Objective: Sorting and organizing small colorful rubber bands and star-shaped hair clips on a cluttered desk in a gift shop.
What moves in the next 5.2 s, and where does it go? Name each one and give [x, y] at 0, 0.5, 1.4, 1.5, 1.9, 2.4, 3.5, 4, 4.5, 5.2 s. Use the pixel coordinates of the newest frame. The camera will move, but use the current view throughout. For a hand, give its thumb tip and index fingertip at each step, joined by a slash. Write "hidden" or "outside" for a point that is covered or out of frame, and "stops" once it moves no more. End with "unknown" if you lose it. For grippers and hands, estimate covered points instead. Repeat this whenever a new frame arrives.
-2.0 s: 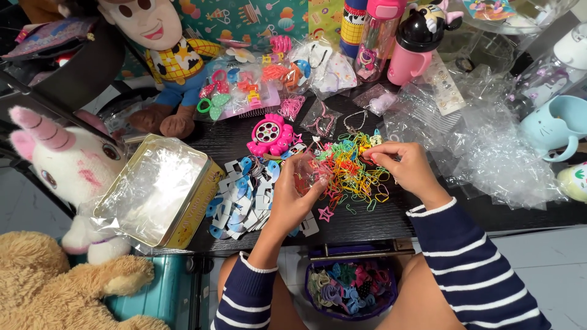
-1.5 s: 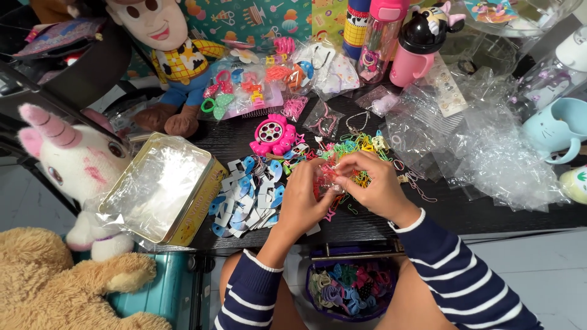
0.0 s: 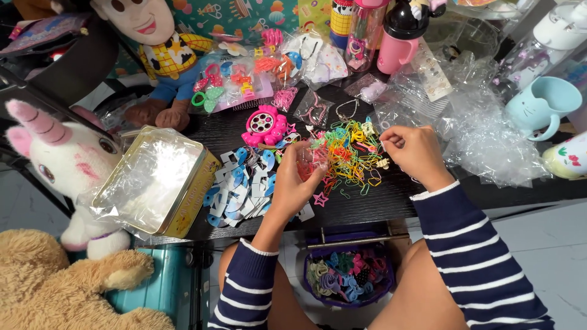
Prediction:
small clear bag of red rubber bands: [310, 162] [312, 163] [316, 166] [317, 165] [313, 165] [287, 157] [296, 160] [297, 159] [302, 160] [315, 166]
left hand: [325, 167]/[309, 145] [325, 168]/[310, 144] [329, 171]/[314, 148] [333, 173]/[319, 149] [329, 171]/[314, 148] [307, 159]/[292, 138] [310, 161]/[296, 142] [312, 162]/[297, 143] [317, 166]/[303, 145] [328, 173]/[315, 148]
right hand: [385, 145]/[383, 142] [385, 143]/[375, 145] [347, 150]/[344, 150] [336, 158]/[334, 156] [340, 145]/[335, 144] [346, 155]/[346, 153] [349, 144]/[346, 141] [355, 139]/[348, 135] [353, 138]/[348, 133] [340, 150]/[328, 154]

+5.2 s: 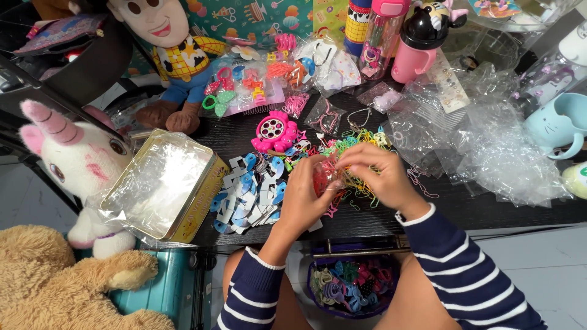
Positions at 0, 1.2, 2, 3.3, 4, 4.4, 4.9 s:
small clear bag of red rubber bands: [326, 178] [314, 172] [315, 172] [319, 174] [319, 174] [329, 177] [333, 178]
left hand: [338, 186]/[326, 159] [327, 177]/[313, 156] [331, 177]/[317, 155] [335, 178]/[321, 155] [336, 177]/[320, 154] [336, 185]/[327, 161] [345, 188]/[335, 161]
right hand: [352, 163]/[339, 167] [372, 149]/[368, 146] [369, 161]/[365, 159] [370, 155]/[363, 152] [363, 151]/[361, 148] [364, 156]/[360, 152] [349, 169]/[343, 165]

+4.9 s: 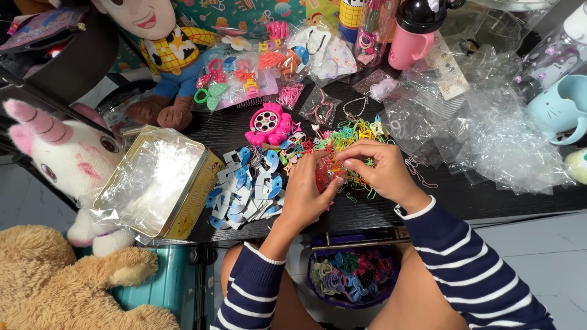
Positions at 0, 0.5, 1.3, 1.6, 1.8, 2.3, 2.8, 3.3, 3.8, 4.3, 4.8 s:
small clear bag of red rubber bands: [327, 171] [327, 172] [328, 176] [327, 175] [326, 172] [319, 170] [322, 170] [321, 172] [293, 166] [296, 165] [323, 170]
left hand: [340, 182]/[329, 153] [338, 183]/[329, 156] [333, 184]/[334, 161] [337, 181]/[330, 159] [338, 180]/[328, 155] [335, 175]/[322, 152] [335, 175]/[323, 154] [342, 179]/[329, 154] [304, 158]/[299, 142] [318, 162]/[304, 146] [340, 180]/[324, 160]
right hand: [344, 162]/[337, 157] [340, 166]/[334, 165] [335, 178]/[336, 174] [337, 166]/[337, 166] [341, 162]/[341, 161] [370, 150]/[367, 145] [371, 141]/[370, 131] [359, 149]/[346, 152] [337, 194]/[336, 187] [343, 166]/[341, 164] [347, 157]/[335, 157]

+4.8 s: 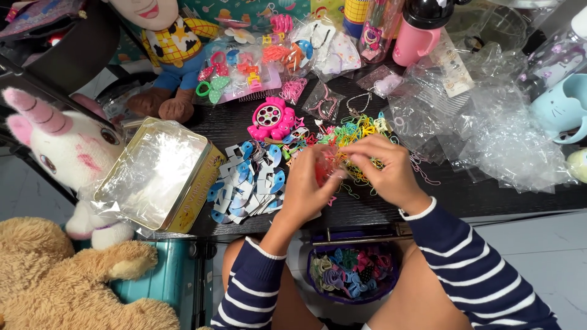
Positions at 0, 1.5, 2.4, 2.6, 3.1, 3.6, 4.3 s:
small clear bag of red rubber bands: [327, 165] [317, 163] [315, 161] [308, 160] [320, 162] [319, 163] [311, 161]
left hand: [344, 175]/[328, 155] [333, 166]/[317, 145] [330, 164]/[315, 147] [321, 161]/[306, 143] [330, 166]/[317, 149] [331, 169]/[319, 150] [323, 164]/[310, 145]
right hand: [352, 153]/[340, 152] [369, 151]/[372, 147] [355, 147]/[349, 140] [352, 162]/[347, 156] [353, 145]/[350, 145] [355, 145]/[342, 144] [369, 143]/[368, 144]

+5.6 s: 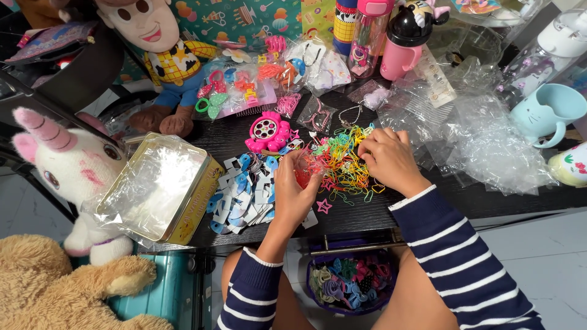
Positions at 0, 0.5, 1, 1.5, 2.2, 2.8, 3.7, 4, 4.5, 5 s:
small clear bag of red rubber bands: [307, 171] [320, 172] [310, 171] [303, 170] [307, 171] [317, 172] [329, 166] [371, 159] [408, 161] [409, 162]
left hand: [320, 175]/[305, 155] [326, 180]/[316, 159] [323, 173]/[307, 154] [318, 171]/[303, 155] [317, 172]/[302, 153] [326, 177]/[314, 159] [353, 170]/[335, 142] [315, 179]/[304, 175] [309, 192]/[306, 195] [325, 192]/[323, 194]
right hand: [364, 156]/[363, 157] [345, 158]/[343, 158] [357, 156]/[351, 156] [341, 194]/[339, 184] [350, 164]/[348, 165] [349, 155]/[346, 153] [324, 196]/[317, 152] [354, 173]/[354, 142] [390, 173]/[393, 145] [392, 175]/[393, 148]

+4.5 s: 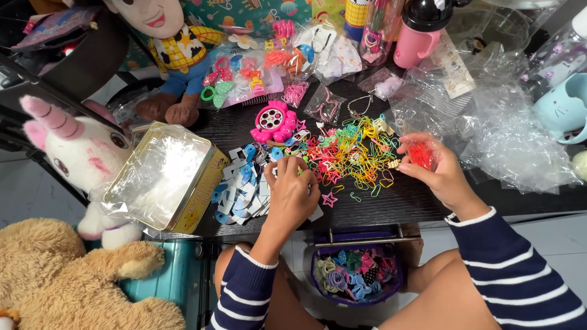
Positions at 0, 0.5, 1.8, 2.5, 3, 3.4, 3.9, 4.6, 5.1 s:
small clear bag of red rubber bands: [419, 156] [420, 157] [414, 156] [384, 155] [379, 156] [407, 139] [409, 136] [394, 141] [399, 138]
left hand: [313, 185]/[310, 188] [330, 186]/[328, 188] [321, 178]/[319, 177] [330, 160]/[332, 157] [383, 145]/[384, 141] [374, 169]/[373, 162] [376, 174]/[371, 172] [403, 121]/[401, 115] [318, 153]/[320, 152]
right hand: [399, 168]/[403, 139] [401, 170]/[403, 141] [396, 169]/[398, 140] [364, 169]/[368, 136] [358, 172]/[362, 146] [384, 151]/[391, 122] [387, 148]/[395, 119] [376, 156]/[382, 133] [380, 152]/[384, 121]

